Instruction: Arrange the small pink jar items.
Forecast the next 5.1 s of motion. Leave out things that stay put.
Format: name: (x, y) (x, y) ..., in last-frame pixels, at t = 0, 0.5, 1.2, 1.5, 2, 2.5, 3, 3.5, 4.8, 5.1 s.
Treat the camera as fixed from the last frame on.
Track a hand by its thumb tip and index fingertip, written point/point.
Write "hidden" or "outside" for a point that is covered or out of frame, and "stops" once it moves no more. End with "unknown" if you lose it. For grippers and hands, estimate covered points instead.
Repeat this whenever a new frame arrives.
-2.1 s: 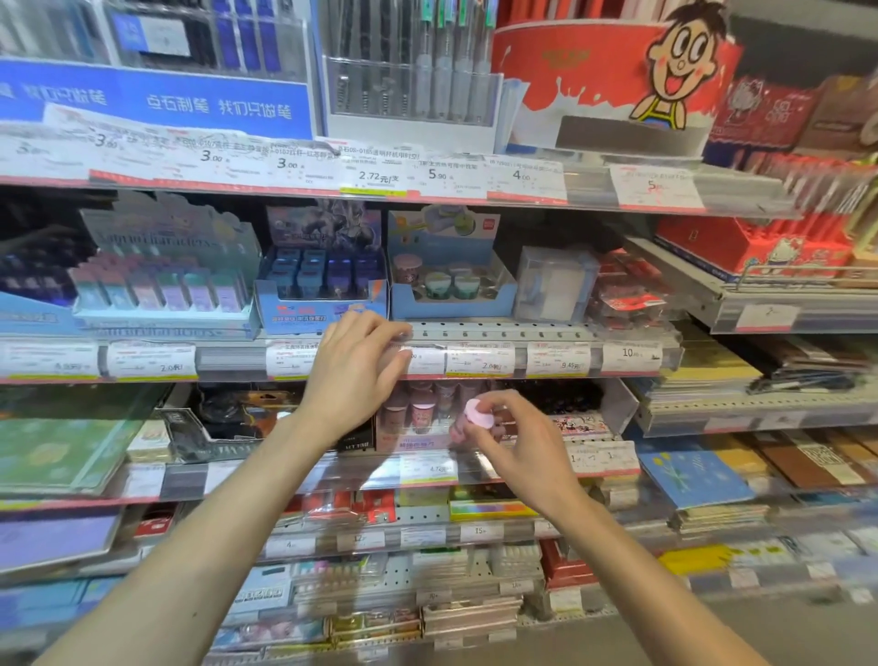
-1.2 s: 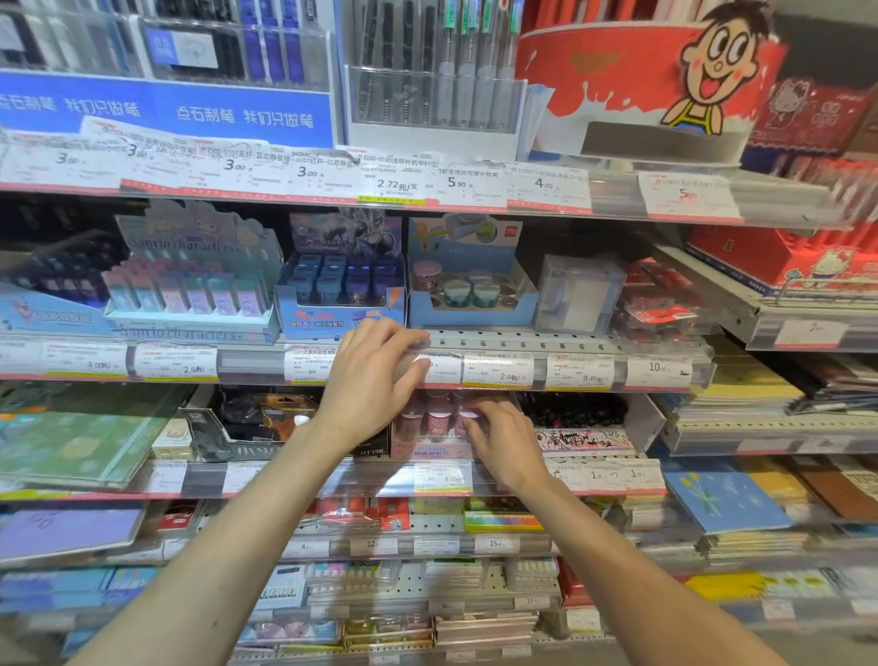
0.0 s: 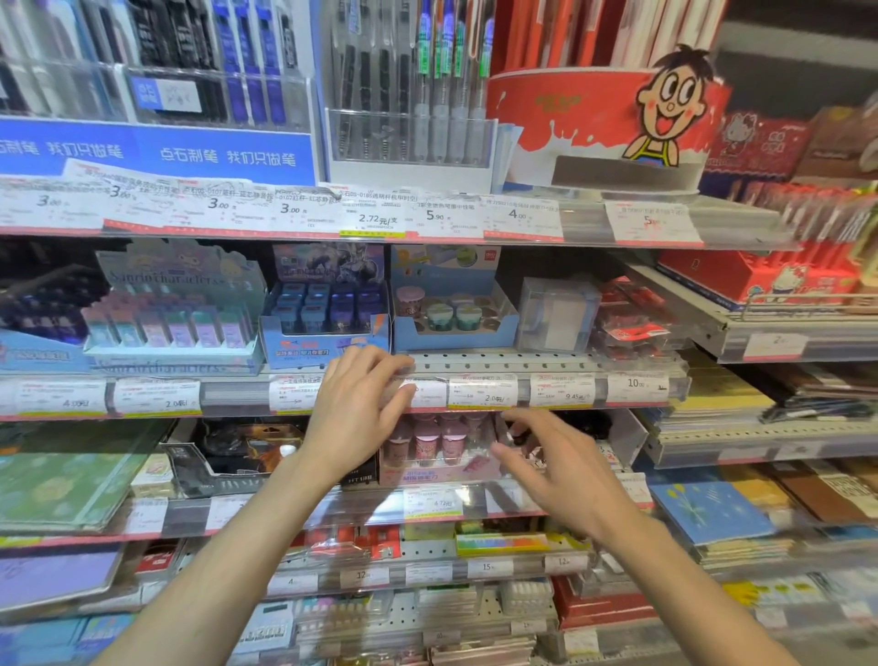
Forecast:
small pink jar with lilac lid: (410, 302) (410, 302) (413, 294) (426, 285) (478, 352) (495, 449) (487, 442) stops
left hand: (410, 385)/(406, 363) (413, 384)/(407, 364) (413, 383)/(407, 364) (413, 383)/(407, 363) (410, 382)/(405, 363) (410, 384)/(405, 364) (410, 383)/(405, 364) (411, 383)/(406, 364) (410, 383)/(405, 362) (391, 394)/(388, 360)
right hand: (496, 447)/(502, 411) (447, 314)/(451, 309) (412, 292)/(413, 287) (419, 285)/(414, 281) (477, 355)/(479, 335) (495, 457)/(499, 438) (484, 436)/(492, 426) (482, 440)/(484, 431) (477, 448)/(479, 432) (476, 458)/(485, 431)

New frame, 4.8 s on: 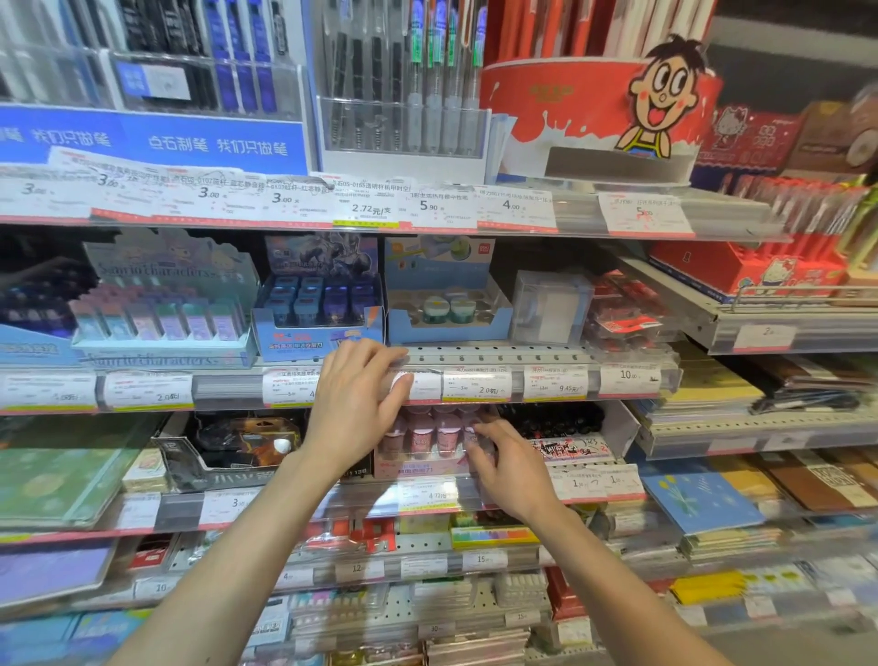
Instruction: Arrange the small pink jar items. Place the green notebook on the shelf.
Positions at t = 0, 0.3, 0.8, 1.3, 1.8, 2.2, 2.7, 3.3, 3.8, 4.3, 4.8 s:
green floral notebook: (58, 466) (58, 466) (58, 466) (58, 466) (58, 466) (58, 466) (58, 466) (33, 488) outside outside (130, 626)
left hand: (405, 375)/(399, 355) (386, 386)/(382, 352) (394, 555)/(378, 533) (327, 626)/(320, 612) outside/(60, 659) outside outside outside outside outside (72, 591)/(102, 561)
right hand: (471, 441)/(473, 425) (470, 450)/(479, 423) (486, 569)/(491, 534) (437, 597)/(443, 572) (181, 626)/(207, 605) (75, 540)/(103, 543) (77, 479)/(108, 472) (70, 472)/(117, 465) (44, 472)/(57, 498) outside/(23, 576) (185, 641)/(190, 664)

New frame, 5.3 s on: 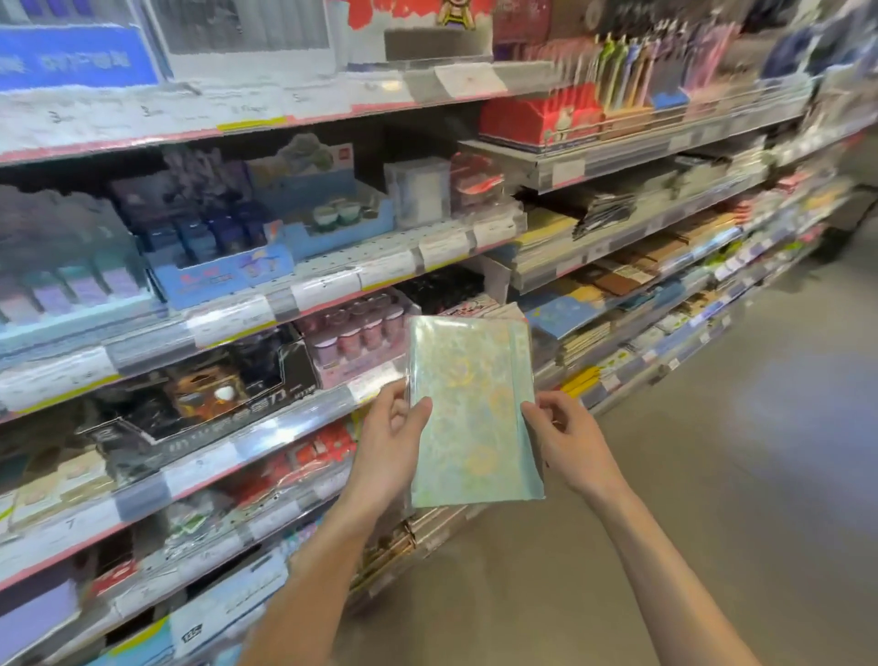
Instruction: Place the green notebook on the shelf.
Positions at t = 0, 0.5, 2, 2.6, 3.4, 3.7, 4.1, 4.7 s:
green floral notebook: (473, 411) (590, 310) (681, 207) (667, 193) (673, 179) (658, 183) (638, 185) (634, 184)
left hand: (427, 396)/(426, 384) (564, 287)/(560, 279) (680, 190)/(678, 189) (682, 169)/(654, 171) (707, 177)/(670, 170) (689, 178)/(657, 173) (665, 174)/(639, 175) (661, 173)/(640, 176)
right hand: (525, 401)/(524, 407) (634, 305)/(630, 311) (716, 184)/(710, 192) (695, 159)/(692, 168) (728, 163)/(702, 158) (709, 169)/(687, 162) (682, 168)/(672, 178) (681, 167)/(672, 181)

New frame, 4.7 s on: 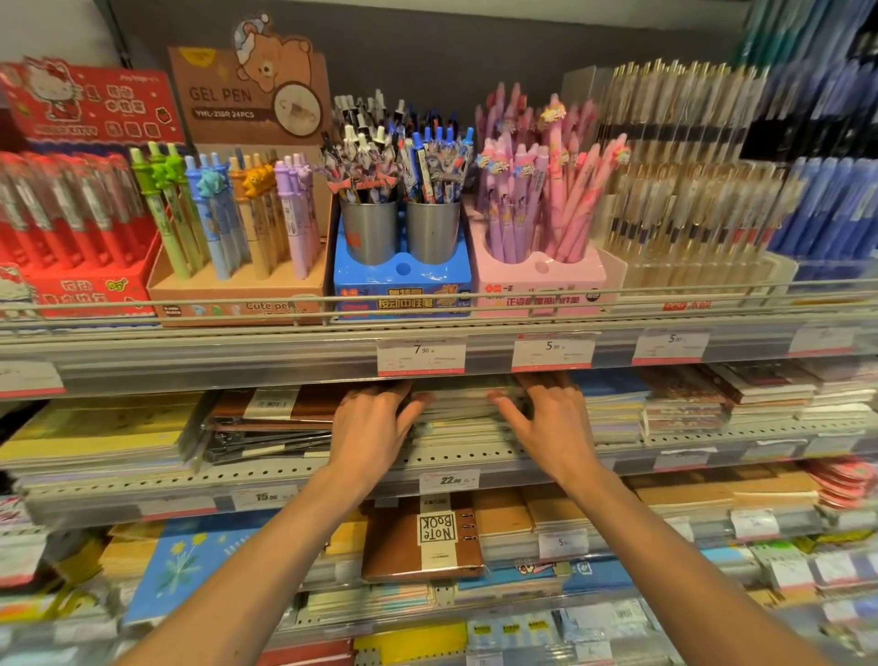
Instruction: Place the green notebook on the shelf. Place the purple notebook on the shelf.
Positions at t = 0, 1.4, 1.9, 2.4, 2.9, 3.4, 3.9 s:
left hand: (423, 398)/(412, 387) outside outside outside outside outside outside
right hand: (496, 394)/(517, 409) outside/(425, 653) outside outside outside outside outside

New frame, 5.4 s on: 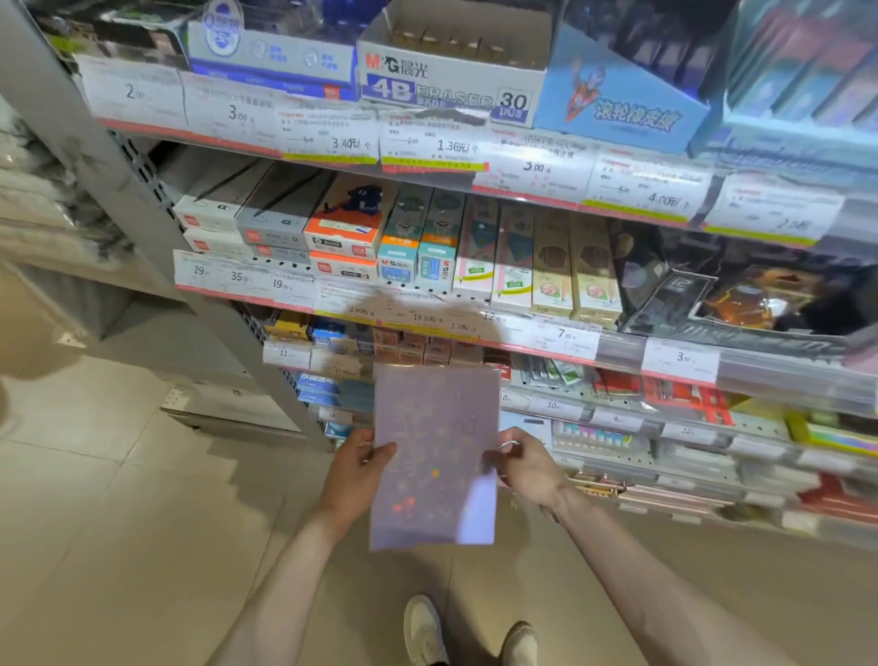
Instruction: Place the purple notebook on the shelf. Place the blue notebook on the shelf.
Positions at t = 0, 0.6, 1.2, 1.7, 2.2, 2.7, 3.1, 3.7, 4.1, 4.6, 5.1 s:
purple floral notebook: (435, 455) (641, 519) outside outside outside outside outside outside outside outside outside
left hand: (395, 449)/(389, 444) (604, 523)/(588, 503) outside outside outside outside outside outside outside outside outside
right hand: (496, 467)/(501, 453) (712, 539)/(717, 539) outside outside outside outside outside outside outside outside outside

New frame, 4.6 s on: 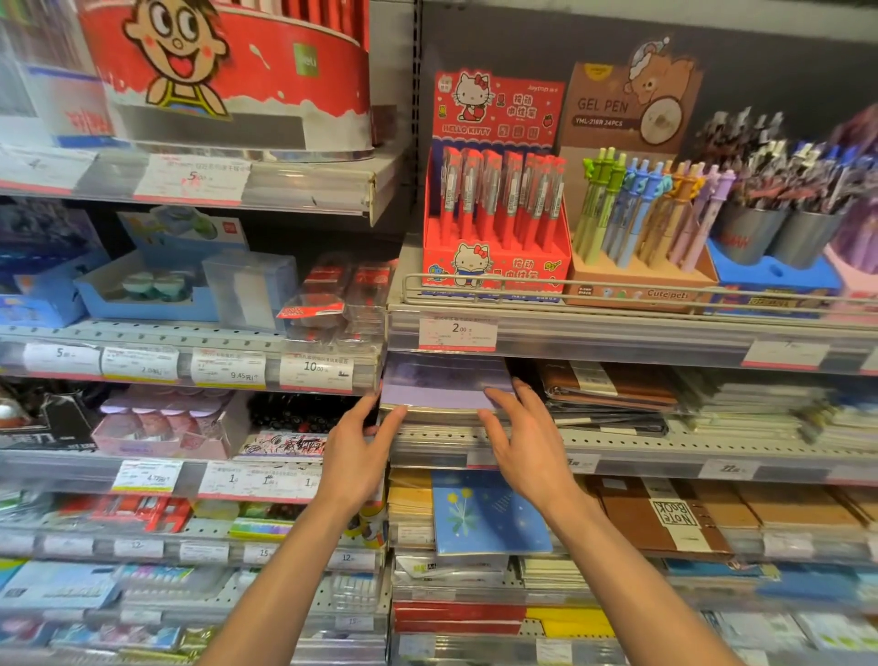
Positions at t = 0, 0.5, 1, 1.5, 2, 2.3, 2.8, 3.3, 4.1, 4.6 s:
blue fireworks notebook: (487, 514) (487, 514) (487, 514) (494, 513) (495, 540) (497, 548) (477, 583) (472, 559) (473, 464) (468, 429)
left hand: (400, 406)/(378, 382) (404, 399)/(391, 396) (402, 506)/(388, 484) (450, 514)/(435, 497) (451, 533)/(438, 517) (450, 529)/(442, 520) (440, 589)/(423, 583) (421, 573)/(413, 566) (418, 438)/(396, 407) (406, 468)/(407, 434)
right hand: (486, 412)/(489, 387) (488, 408)/(493, 385) (535, 537)/(550, 510) (551, 509)/(555, 517) (558, 552)/(549, 542) (543, 545)/(555, 557) (529, 595)/(545, 591) (532, 578)/(539, 577) (531, 450)/(528, 445) (527, 403)/(531, 392)

